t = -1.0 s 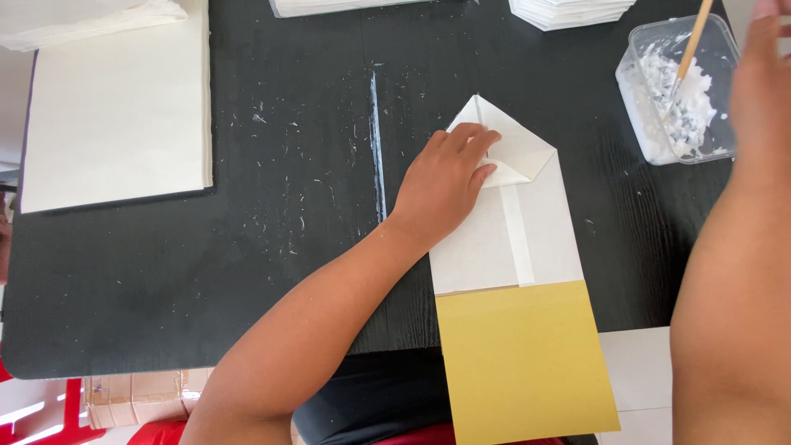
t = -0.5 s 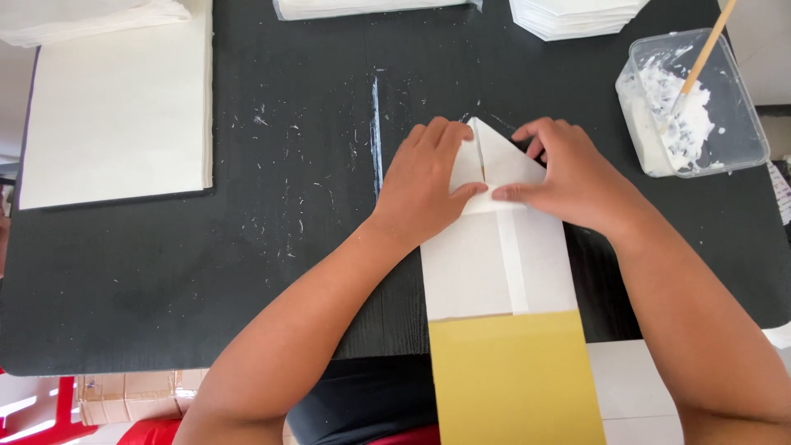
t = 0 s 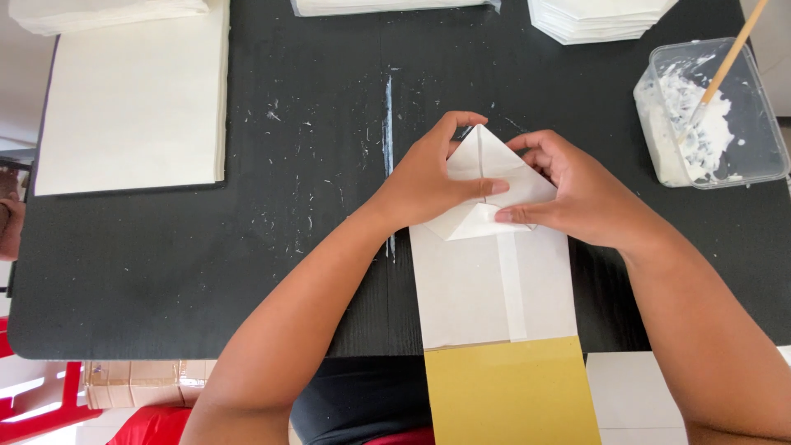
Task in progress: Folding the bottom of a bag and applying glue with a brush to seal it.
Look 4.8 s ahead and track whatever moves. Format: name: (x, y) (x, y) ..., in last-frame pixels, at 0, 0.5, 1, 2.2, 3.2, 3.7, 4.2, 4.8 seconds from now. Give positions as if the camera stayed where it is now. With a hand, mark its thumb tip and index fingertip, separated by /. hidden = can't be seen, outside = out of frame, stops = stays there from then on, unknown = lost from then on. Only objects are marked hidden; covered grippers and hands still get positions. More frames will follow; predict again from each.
white paper bag with yellow card insert: (499, 321) (497, 323) (502, 318) (509, 308) (507, 305) (522, 304) (518, 305) (498, 301)
left hand: (501, 188)/(483, 125) (481, 184)/(495, 119) (467, 198)/(497, 147) (478, 217)/(481, 187) (470, 216)/(461, 161) (475, 214)/(455, 172) (489, 215)/(462, 168) (482, 204)/(486, 180)
right hand: (498, 216)/(505, 155) (493, 215)/(501, 143) (506, 210)/(510, 142) (502, 202)/(498, 189) (510, 196)/(513, 159) (508, 196)/(506, 150) (504, 199)/(503, 163) (505, 201)/(506, 177)

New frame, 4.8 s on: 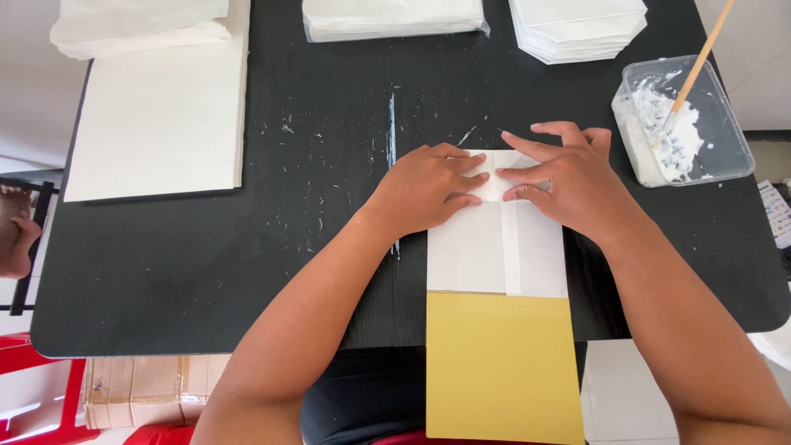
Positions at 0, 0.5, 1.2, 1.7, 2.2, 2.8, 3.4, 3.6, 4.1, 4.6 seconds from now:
white paper bag with yellow card insert: (498, 290) (498, 290) (522, 286) (512, 296) (521, 297) (498, 295) (493, 291) (500, 286) (503, 290) (504, 295)
left hand: (481, 201)/(483, 180) (475, 198)/(479, 177) (467, 190)/(466, 160) (477, 207)/(477, 186) (482, 209)/(479, 179) (486, 215)/(495, 171) (480, 200)/(472, 169) (481, 203)/(475, 174) (471, 202)/(477, 188) (474, 196)/(482, 190)
right hand: (501, 198)/(502, 178) (509, 192)/(514, 165) (507, 190)/(502, 160) (525, 200)/(511, 173) (529, 198)/(511, 161) (529, 200)/(503, 182) (524, 198)/(524, 152) (538, 174)/(510, 171) (497, 207)/(497, 183) (502, 196)/(498, 178)

